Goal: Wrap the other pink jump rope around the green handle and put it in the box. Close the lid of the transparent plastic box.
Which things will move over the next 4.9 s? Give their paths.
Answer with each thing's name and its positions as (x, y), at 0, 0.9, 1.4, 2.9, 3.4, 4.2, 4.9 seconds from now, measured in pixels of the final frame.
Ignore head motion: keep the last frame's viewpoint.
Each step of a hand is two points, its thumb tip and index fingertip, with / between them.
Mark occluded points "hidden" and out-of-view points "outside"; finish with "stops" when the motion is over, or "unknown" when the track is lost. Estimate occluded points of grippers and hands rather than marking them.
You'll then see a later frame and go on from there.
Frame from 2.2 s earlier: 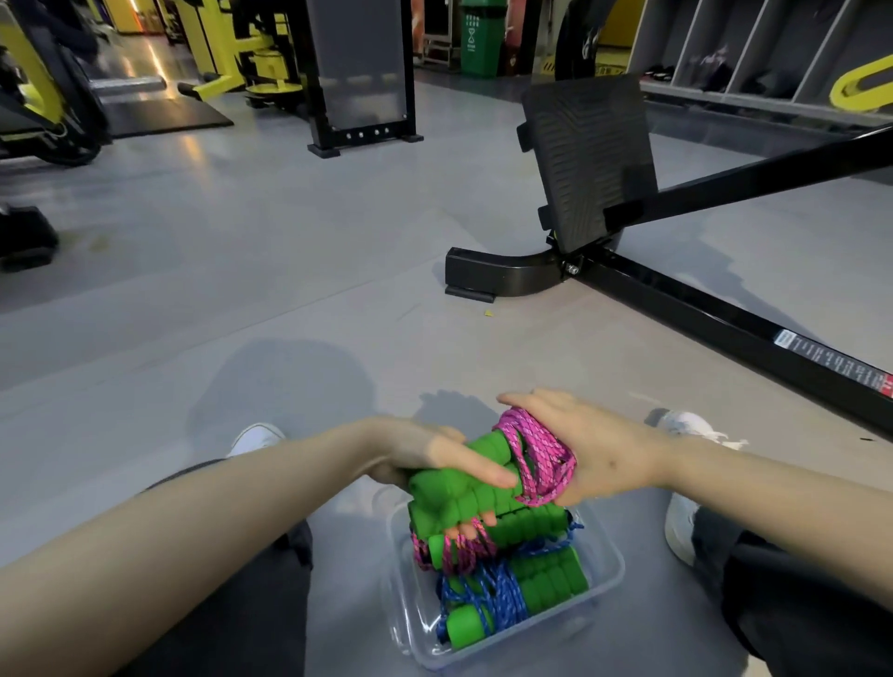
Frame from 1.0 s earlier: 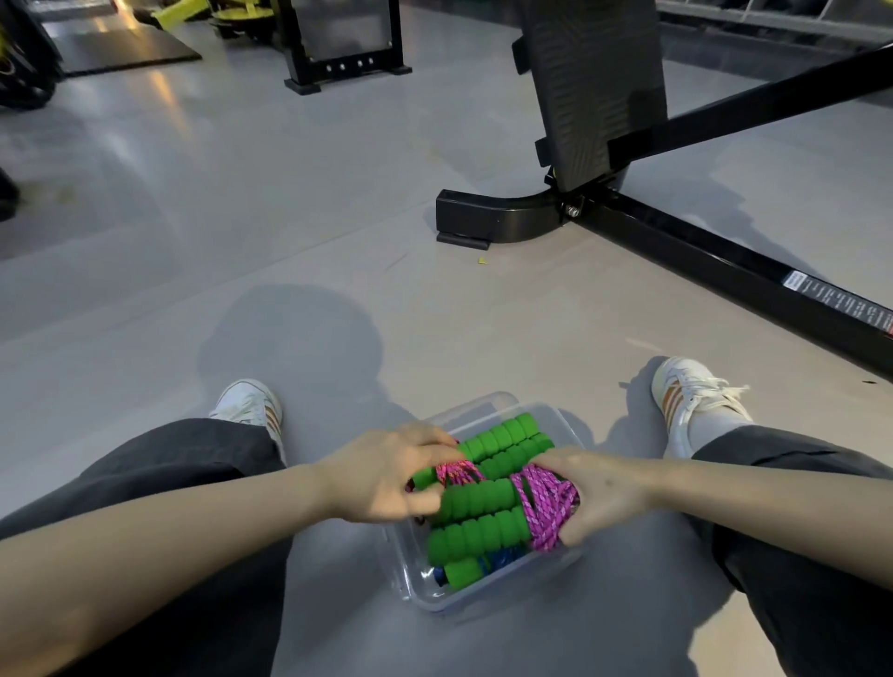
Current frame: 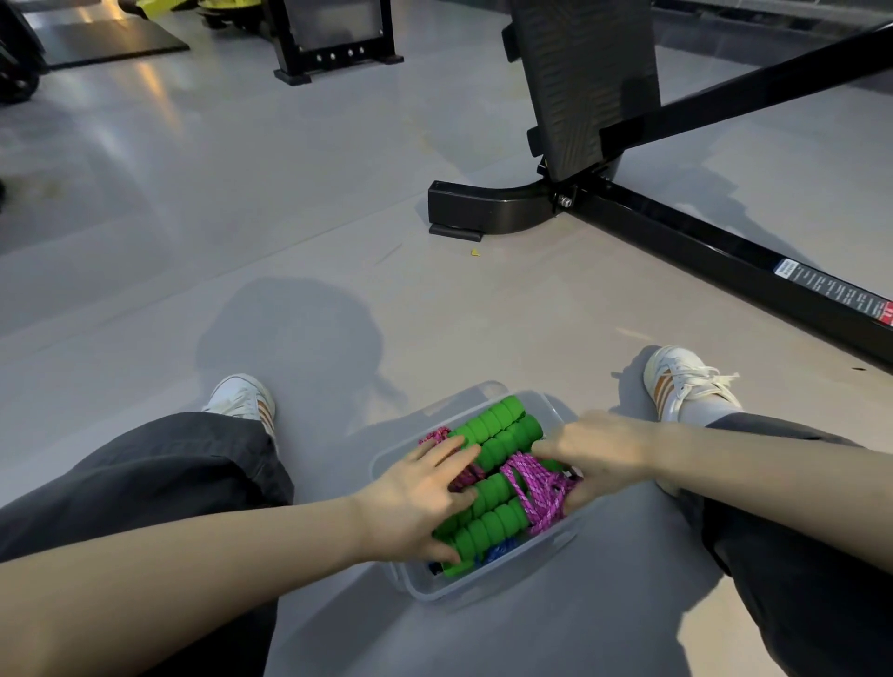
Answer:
magenta-pink jump rope with green handles: (511, 504) (499, 506) (482, 424) (433, 396) (433, 396) (454, 405) (497, 424)
transparent plastic box: (479, 503) (479, 503) (469, 412) (424, 391) (424, 391) (446, 409) (473, 430)
clear lid with blue rim: (473, 510) (473, 510) (473, 510) (472, 422) (444, 373) (445, 383) (468, 412)
coral-pink jump rope with green handles: (474, 441) (474, 441) (455, 371) (415, 355) (415, 355) (427, 372) (447, 411)
left hand: (447, 581)/(456, 506) (403, 472)/(381, 422) (372, 422)/(363, 413) (474, 355)/(464, 368) (402, 355)/(405, 349) (420, 362)/(386, 358) (460, 390)/(427, 362)
right hand: (557, 507)/(542, 456) (536, 403)/(550, 394) (555, 362)/(559, 380) (582, 401)/(566, 404) (556, 314)/(555, 356) (509, 356)/(547, 370) (519, 367)/(551, 360)

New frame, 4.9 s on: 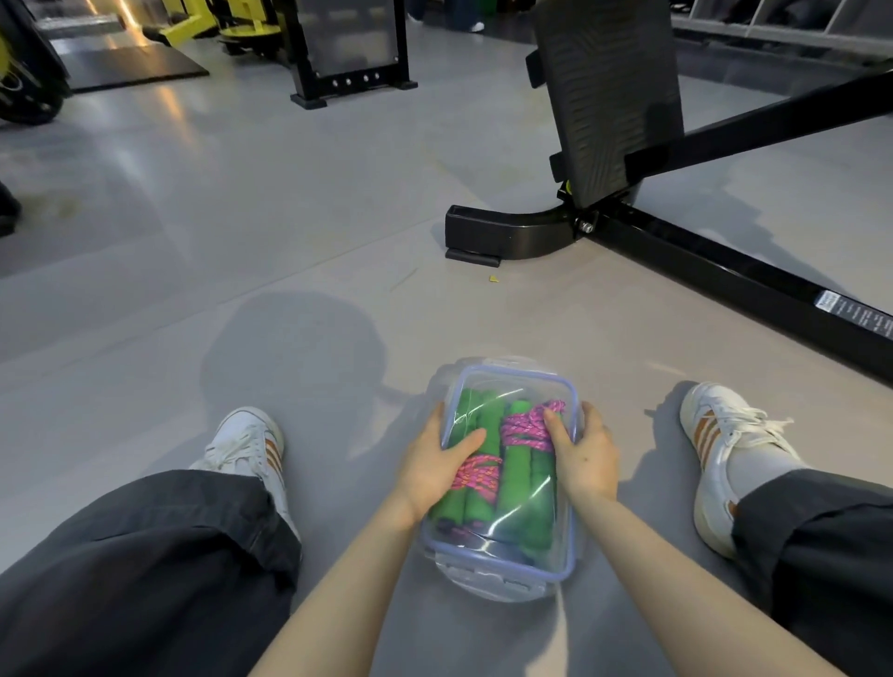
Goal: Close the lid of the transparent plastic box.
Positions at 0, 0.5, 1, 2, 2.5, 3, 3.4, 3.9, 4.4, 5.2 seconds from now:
magenta-pink jump rope with green handles: (527, 475) (527, 471) (527, 471) (491, 469) (481, 476) (482, 494) (493, 506) (514, 497) stops
transparent plastic box: (501, 482) (502, 482) (501, 481) (464, 476) (452, 489) (458, 490) (469, 497) (496, 490) stops
clear lid with blue rim: (504, 472) (506, 471) (502, 470) (462, 465) (446, 478) (452, 481) (464, 492) (494, 483) stops
coral-pink jump rope with green handles: (473, 461) (475, 460) (475, 460) (435, 451) (424, 446) (437, 453) (443, 467) (474, 451) (477, 449) (494, 436)
left hand: (485, 434)/(448, 399) (491, 430)/(453, 407) (481, 432)/(470, 410) (557, 502)/(489, 469) (478, 497)/(465, 462) (380, 454)/(329, 485) (383, 485)/(366, 526) (413, 442)/(399, 437) (410, 441)/(375, 416) (512, 434)/(459, 428)
right hand: (550, 409)/(583, 400) (556, 409)/(584, 401) (561, 416)/(577, 413) (491, 383)/(498, 356) (469, 390)/(484, 377) (497, 396)/(521, 385) (494, 405)/(519, 386) (538, 415)/(554, 431) (565, 402)/(556, 438) (563, 396)/(559, 389)

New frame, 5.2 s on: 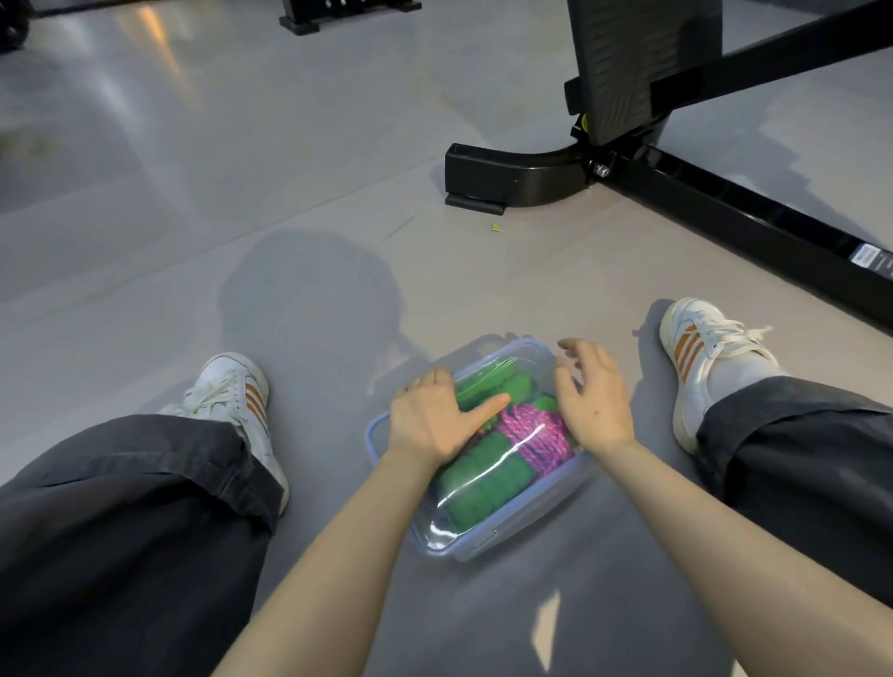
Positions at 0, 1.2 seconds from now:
magenta-pink jump rope with green handles: (508, 463) (482, 484)
transparent plastic box: (488, 455) (461, 472)
clear lid with blue rim: (486, 445) (461, 462)
coral-pink jump rope with green handles: (483, 396) (448, 426)
left hand: (504, 394)/(449, 387) (462, 546)/(463, 434)
right hand: (560, 355)/(557, 348) (494, 546)/(516, 428)

